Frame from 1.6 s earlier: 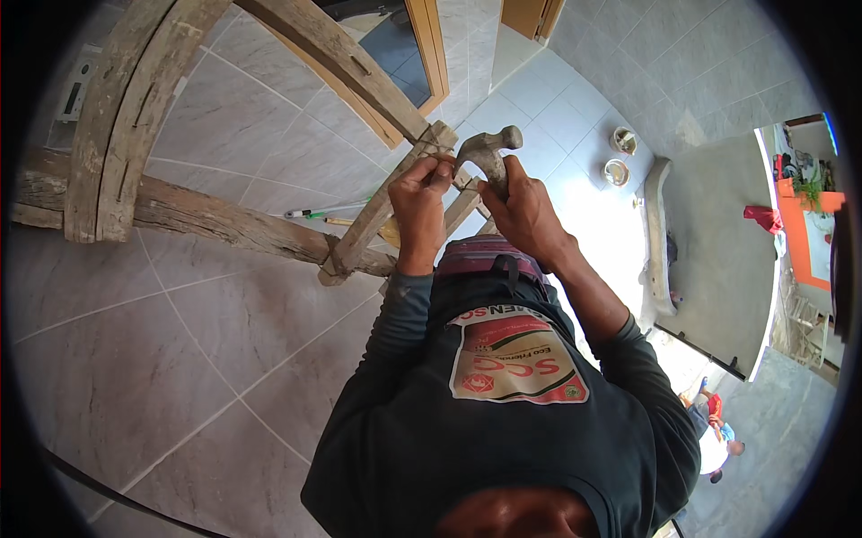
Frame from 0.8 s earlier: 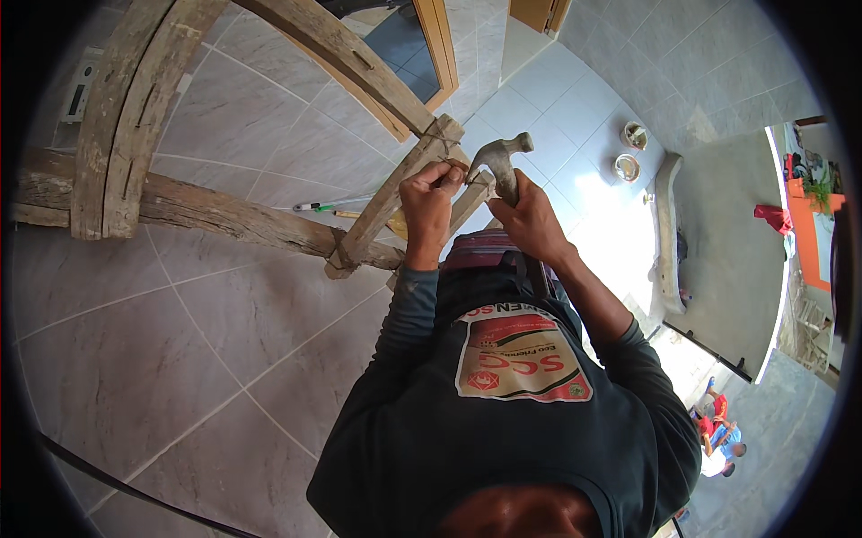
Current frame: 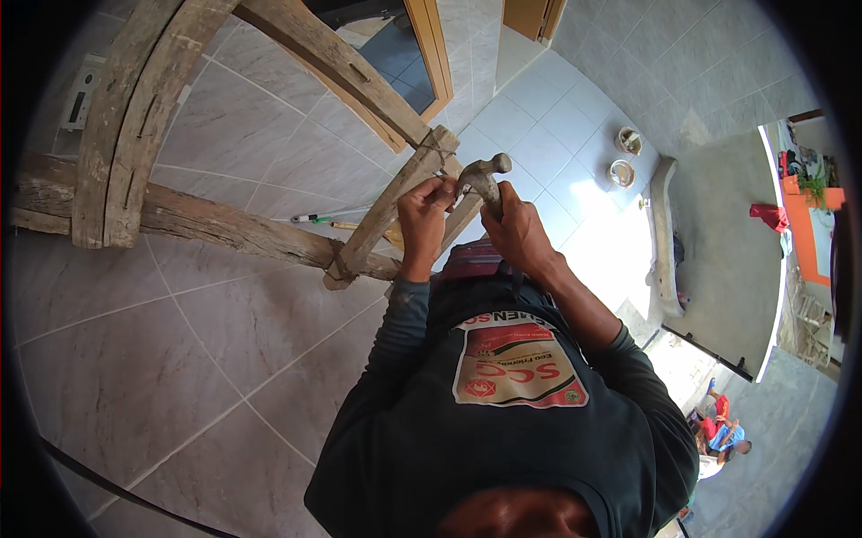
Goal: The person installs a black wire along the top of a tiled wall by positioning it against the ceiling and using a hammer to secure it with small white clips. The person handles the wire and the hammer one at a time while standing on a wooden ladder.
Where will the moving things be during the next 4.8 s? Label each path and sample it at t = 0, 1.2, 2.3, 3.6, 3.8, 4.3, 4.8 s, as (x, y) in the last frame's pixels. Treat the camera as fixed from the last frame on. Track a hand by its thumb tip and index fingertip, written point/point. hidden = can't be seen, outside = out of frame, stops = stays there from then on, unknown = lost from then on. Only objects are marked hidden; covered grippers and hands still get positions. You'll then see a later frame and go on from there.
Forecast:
claw hammer: (492, 196) (475, 194) (477, 178) (477, 193) (472, 200) (449, 167) (441, 167)
small white cable clip with nail: (450, 187) (433, 193) (447, 214) (406, 179) (403, 161) stops
left hand: (453, 186)/(457, 185) (430, 190)/(431, 184) (444, 213)/(459, 213) (406, 183)/(409, 174) (400, 170)/(402, 163) (408, 168)/(405, 162) (408, 172)/(408, 167)
right hand: (488, 211)/(497, 201) (452, 207)/(471, 204) (443, 193)/(459, 177) (476, 171)/(459, 181) (467, 204)/(471, 192) (445, 176)/(451, 155) (442, 178)/(447, 157)

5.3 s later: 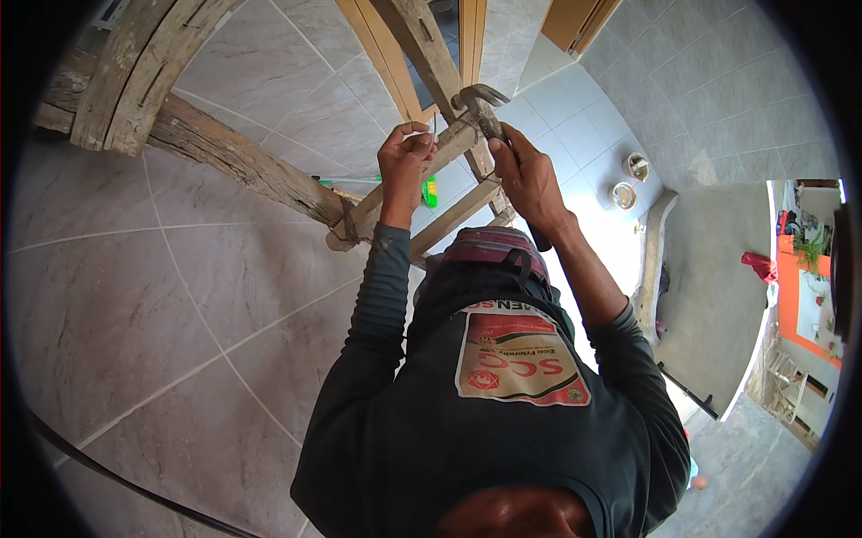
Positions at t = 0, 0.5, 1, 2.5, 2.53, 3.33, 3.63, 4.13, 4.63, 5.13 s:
claw hammer: (498, 143) (487, 146) (474, 145) (456, 151) (456, 148) (493, 135) (507, 148) (505, 151) (463, 158) (480, 145)
small white cable clip with nail: (435, 136) (453, 166) (436, 159) (433, 158) (433, 156) (444, 145) (454, 148) (453, 151) hidden hidden
left hand: (429, 136)/(427, 129) (442, 169)/(448, 161) (437, 165)/(433, 161) (435, 157)/(433, 162) (434, 158)/(432, 163) (446, 154)/(435, 137) (454, 154)/(453, 144) (456, 151)/(457, 151) (418, 161)/(430, 160) (440, 141)/(443, 145)
right hand: (496, 144)/(498, 128) (464, 148)/(474, 161) (454, 147)/(467, 165) (467, 157)/(459, 131) (467, 159)/(460, 133) (466, 145)/(475, 154) (475, 155)/(482, 160) (474, 157)/(480, 168) (451, 173)/(460, 175) (460, 162)/(467, 167)

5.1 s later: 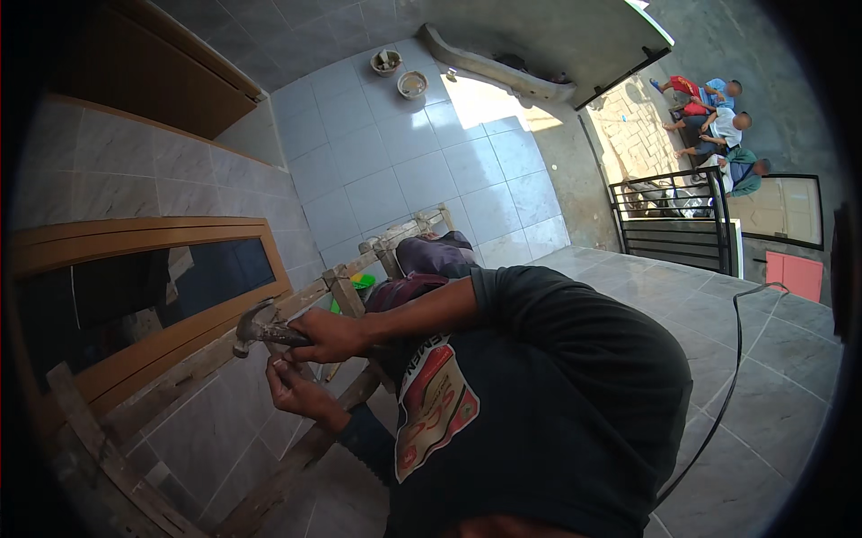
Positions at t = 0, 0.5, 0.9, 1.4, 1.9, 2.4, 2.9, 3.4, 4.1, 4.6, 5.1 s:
claw hammer: (283, 334) (285, 335) (290, 329) (294, 320) (303, 310) (300, 315) (293, 320) (283, 329) (290, 304) (65, 349) (59, 317)
small white cable clip with nail: hidden hidden hidden hidden (283, 358) (277, 362) outside hidden hidden hidden hidden
left hand: (277, 362)/(283, 354) (279, 365)/(274, 355) (292, 354)/(280, 354) (292, 349)/(284, 346) (285, 363)/(276, 352) (280, 367)/(273, 359) outside outside (147, 526)/(147, 530) (146, 536)/(146, 537) (162, 532)/(160, 533)
right hand: (294, 360)/(302, 346) (292, 356)/(298, 347) (291, 348)/(301, 347) (281, 333)/(302, 339) (287, 322)/(311, 323) (295, 333)/(315, 327) (293, 337)/(305, 326) (301, 339)/(294, 336) (299, 321)/(308, 312) (80, 377)/(70, 354) (71, 339)/(79, 327)

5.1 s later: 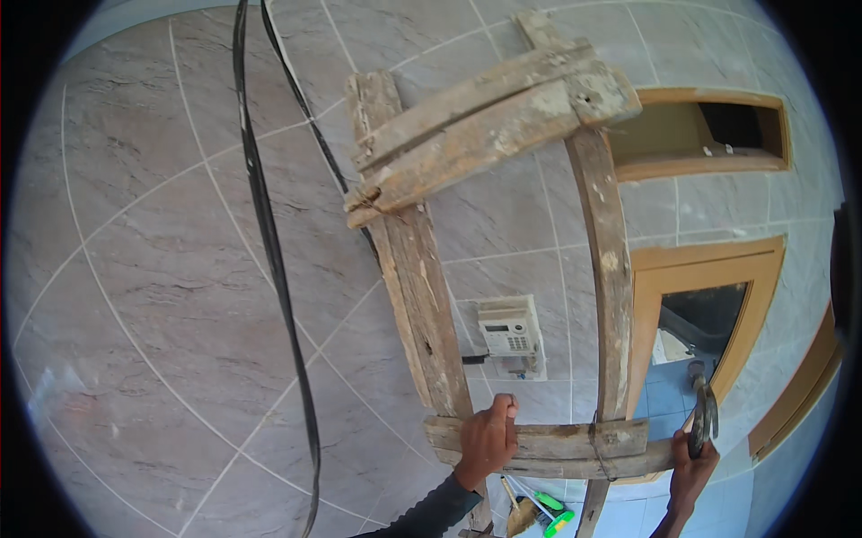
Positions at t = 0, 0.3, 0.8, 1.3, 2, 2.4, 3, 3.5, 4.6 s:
claw hammer: (700, 424) (692, 426) (696, 432) (686, 404) (719, 369) (738, 344) (335, 130) (294, 103) (274, 78)
black wire: (271, 242) (271, 242) (271, 242) (271, 242) (271, 242) (271, 242) (174, 211) (120, 135) (177, 26)
left hand: (508, 408)/(509, 405) (506, 414)/(507, 409) (439, 422)/(448, 421) (404, 479)/(430, 472) (424, 410)/(426, 419) (368, 395)/(344, 408) (166, 299)/(138, 329) (72, 239)/(73, 242) unknown
right hand: (681, 432)/(681, 447) (677, 436)/(679, 449) (683, 436)/(684, 450) (671, 427)/(677, 437) (677, 430)/(680, 430) (721, 344)/(720, 352) (293, 144)/(310, 158) (267, 101)/(276, 117) (264, 66)/(283, 69)

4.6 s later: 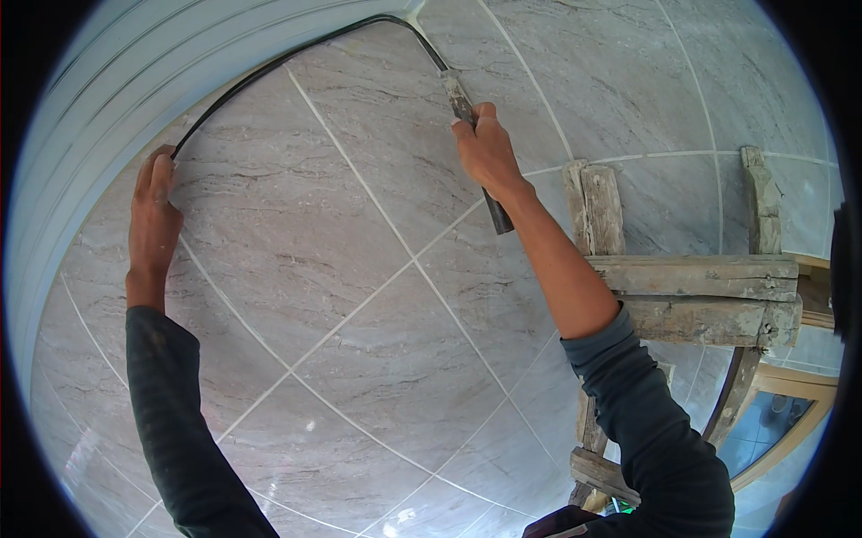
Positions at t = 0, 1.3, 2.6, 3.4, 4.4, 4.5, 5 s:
claw hammer: (471, 134) (443, 64) (329, 58) (407, 69) (436, 57) stops
black wire: (296, 51) (254, 67) (250, 70) (285, 52) (284, 50) (284, 51) (303, 52)
left hand: (156, 194)/(169, 154) (148, 177)/(166, 134) (161, 170)/(175, 137) (169, 161)/(189, 121) (167, 159)/(189, 123) (165, 156)/(186, 125) (216, 132)/(244, 92)
right hand: (459, 122)/(477, 118) (449, 76)/(453, 67) (335, 74)/(345, 48) (379, 49)/(386, 59) (432, 73)/(441, 68) (431, 73)/(440, 64) (419, 68)/(439, 68)

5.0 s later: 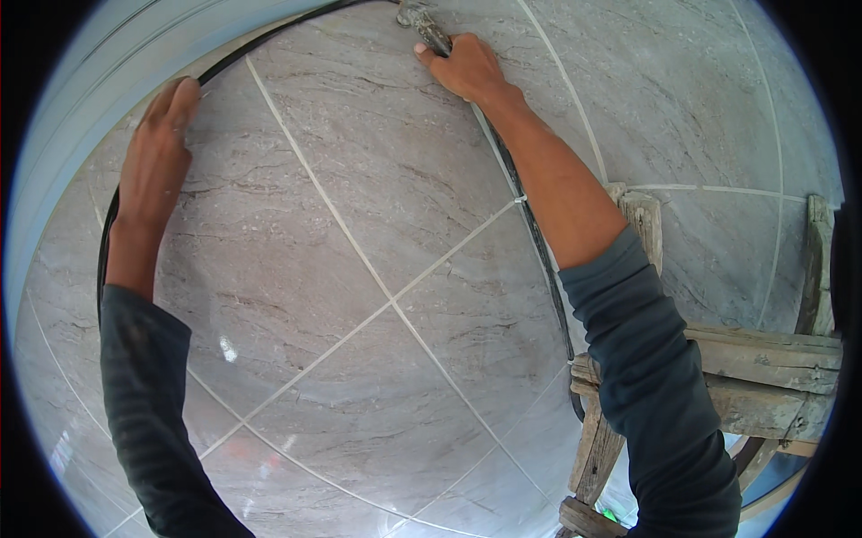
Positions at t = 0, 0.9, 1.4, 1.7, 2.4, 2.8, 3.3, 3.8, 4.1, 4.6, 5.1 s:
claw hammer: (435, 38) (427, 38) (425, 39) (427, 38) (431, 40) (479, 75) (492, 65) (505, 64) (502, 70) (495, 78) (493, 68)
black wire: (276, 32) (262, 77) (261, 74) (261, 76) (251, 60) (253, 60) (242, 63) (243, 58) (242, 59) (237, 53) (217, 64)
left hand: (164, 134)/(192, 84) (394, 24)/(389, 13) (373, 20)/(370, 7) (376, 5)/outside (394, 0)/outside (396, 2)/outside (395, 0)/outside (400, 0)/outside outside outside outside
right hand: (419, 53)/(446, 56) (418, 59)/(441, 53) (415, 61)/(437, 51) (417, 60)/(439, 50) (422, 57)/(440, 57) outside/(447, 1) outside outside outside outside outside

